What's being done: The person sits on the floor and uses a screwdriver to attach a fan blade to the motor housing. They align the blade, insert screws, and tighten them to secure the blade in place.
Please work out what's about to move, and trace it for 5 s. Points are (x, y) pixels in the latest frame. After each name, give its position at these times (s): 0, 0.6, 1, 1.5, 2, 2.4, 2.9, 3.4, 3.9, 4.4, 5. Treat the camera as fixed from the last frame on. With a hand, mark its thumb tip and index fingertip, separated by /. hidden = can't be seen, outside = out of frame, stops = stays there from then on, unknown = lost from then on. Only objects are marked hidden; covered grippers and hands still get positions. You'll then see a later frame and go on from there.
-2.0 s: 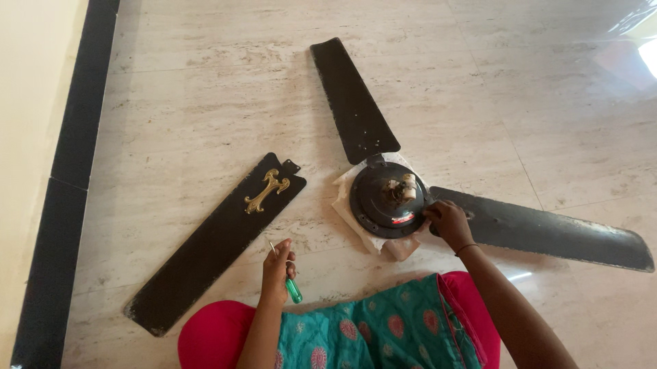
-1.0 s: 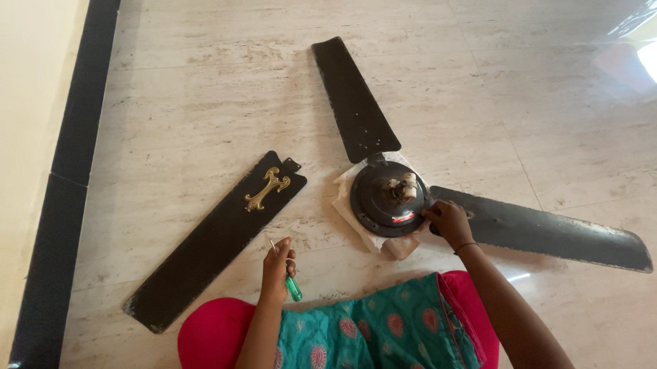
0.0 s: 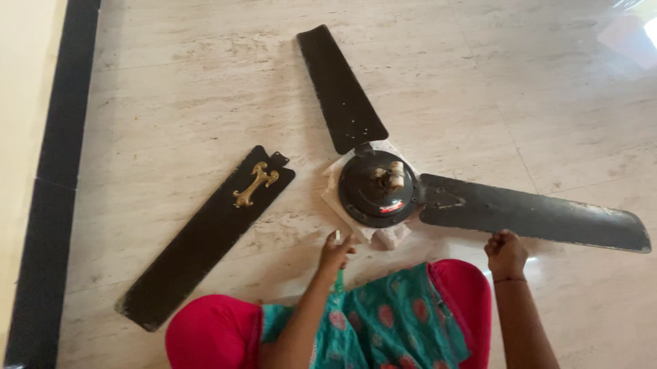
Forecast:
green-handled screwdriver: (339, 271) (362, 267) (360, 251) (364, 241) (359, 248) (296, 275) (292, 273) stops
left hand: (352, 237)/(340, 231) (365, 225)/(357, 223) (359, 217)/(350, 218) (359, 216)/(339, 206) (361, 218)/(344, 207) (301, 248)/(297, 236) (291, 241)/(292, 234) stops
right hand: (504, 228)/(501, 229) (514, 226)/(506, 233) (512, 226)/(503, 234) (506, 227)/(502, 236) (515, 255)/(502, 246) (444, 213)/(441, 208) (417, 197)/(414, 192) (417, 197)/(412, 193) (414, 196)/(414, 194) (413, 199)/(415, 192) (414, 197)/(418, 197)

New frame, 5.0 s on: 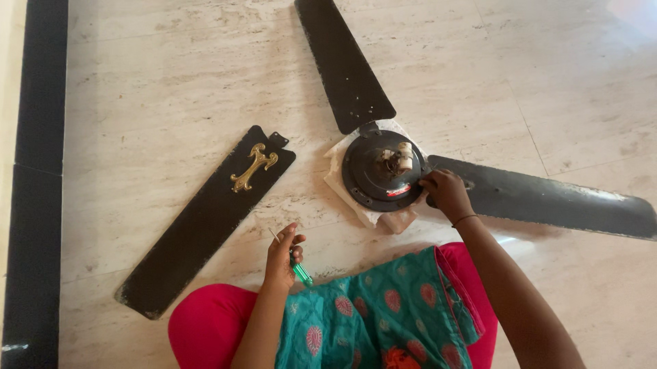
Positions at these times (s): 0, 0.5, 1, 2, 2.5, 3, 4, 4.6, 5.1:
green-handled screwdriver: (294, 263) (335, 265) (465, 194) (436, 165) (433, 168) (437, 166) (435, 172) stops
left hand: (291, 230)/(295, 226) (320, 234)/(329, 229) (323, 241)/(329, 233) (299, 236)/(304, 229) stops
right hand: (422, 181)/(426, 181) (386, 285)/(386, 251) (480, 204)/(482, 193) (440, 163)/(446, 155) (432, 165)/(439, 147) (438, 161)/(448, 154) (436, 165)/(443, 167) (446, 177)/(442, 174) (449, 173)/(441, 171)

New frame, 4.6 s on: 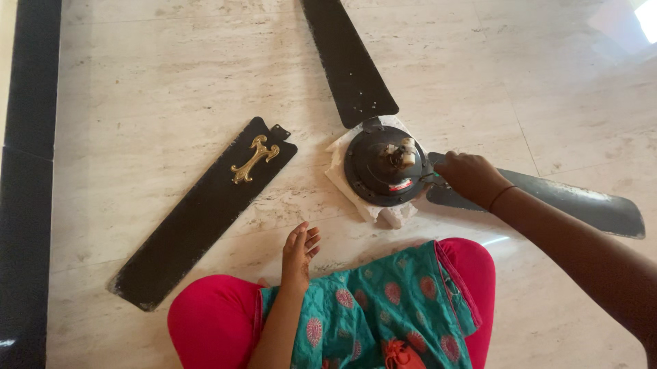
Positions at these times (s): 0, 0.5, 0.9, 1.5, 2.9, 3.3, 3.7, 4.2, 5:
green-handled screwdriver: (437, 172) (438, 173) (439, 171) (442, 172) (444, 173) (448, 179) (444, 175) (450, 176) (442, 175)
left hand: (302, 231)/(307, 224) (302, 231)/(306, 225) (303, 231)/(307, 224) (303, 231)/(308, 225) (393, 210)/(356, 170) stops
right hand: (448, 176)/(444, 173) (451, 172)/(444, 170) (454, 171)/(447, 168) (454, 172)/(451, 168) (455, 179)/(460, 179) (460, 179)/(453, 171) (459, 177)/(462, 178) (448, 181)/(456, 171) (458, 177)/(462, 178)

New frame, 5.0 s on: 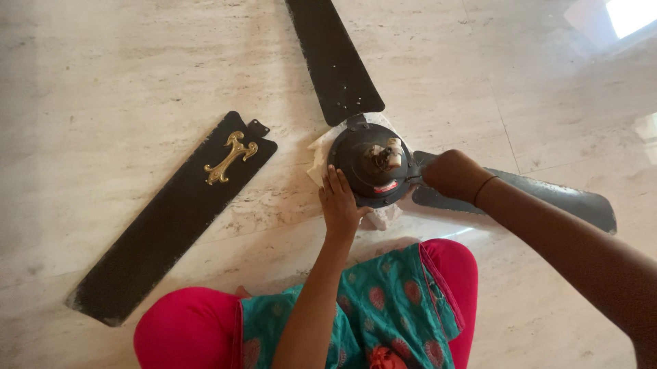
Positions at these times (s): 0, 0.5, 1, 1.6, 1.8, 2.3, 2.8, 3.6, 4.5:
green-handled screwdriver: (423, 176) (428, 179) (431, 179) (425, 176) (432, 175) (416, 179) (425, 174) (422, 164) (420, 160)
left hand: (374, 211)/(336, 170) (371, 213)/(337, 172) (374, 215)/(336, 173) (372, 214)/(336, 173) (372, 215)/(334, 173) (371, 215)/(334, 173) (370, 213)/(333, 171) (367, 213)/(330, 171) (427, 165)/(418, 151)
right hand: (438, 178)/(442, 179) (430, 186)/(435, 171) (445, 182)/(443, 179) (434, 174)/(438, 171) (431, 166)/(454, 173) (423, 185)/(425, 183) (430, 176)/(445, 171) (420, 163)/(427, 144) (418, 166)/(420, 153)

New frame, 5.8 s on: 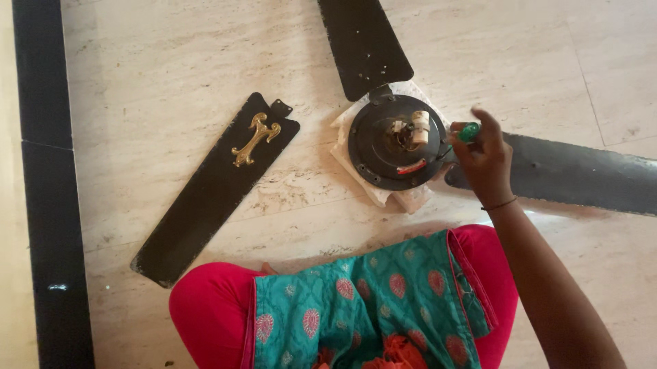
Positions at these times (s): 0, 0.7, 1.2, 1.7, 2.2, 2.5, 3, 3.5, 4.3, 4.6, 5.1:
green-handled screwdriver: (459, 140) (458, 140) (461, 142) (460, 145) (461, 138) (458, 138) (465, 133) (464, 144) (464, 145) (468, 146) (471, 148)
left hand: (373, 360)/(381, 315) (292, 229)/(288, 209) (287, 222)/(283, 204) (285, 220)/(283, 204) (287, 218)/(285, 202) (286, 217)/(284, 202) (290, 216)/(288, 199) (292, 215)/(290, 198) stops
right hand: (453, 134)/(469, 116) (459, 132)/(471, 112) (460, 132)/(476, 118) (481, 139)/(486, 116) (460, 129)/(478, 127) (479, 135)/(479, 120) (472, 121)/(479, 105) (485, 147)/(480, 142) (483, 148)/(476, 140) (484, 156)/(481, 148) (477, 155)/(489, 145)

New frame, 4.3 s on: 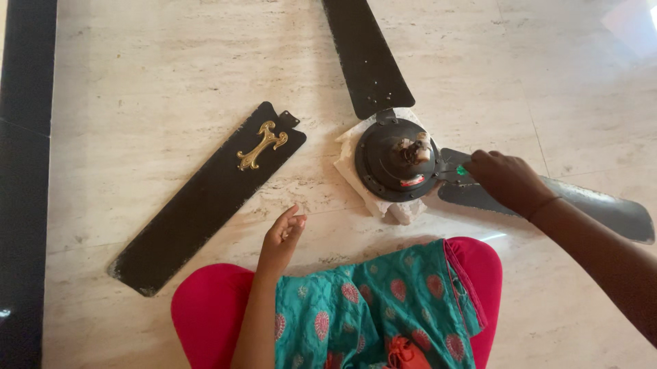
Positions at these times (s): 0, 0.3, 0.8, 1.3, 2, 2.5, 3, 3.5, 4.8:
left hand: (301, 222)/(298, 206) (302, 222)/(298, 207) (302, 221)/(298, 207) (305, 222)/(299, 207) (295, 217)/(294, 203) (294, 218)/(292, 204) (292, 217)/(294, 210) (293, 218)/(292, 211) (382, 215)/(381, 182)
right hand: (475, 173)/(469, 167) (472, 181)/(468, 175) (466, 180)/(474, 172) (473, 173)/(472, 172) (469, 178)/(473, 162) (446, 169)/(454, 159) (474, 156)/(472, 146) (469, 149)/(475, 136) (470, 158)/(480, 142)

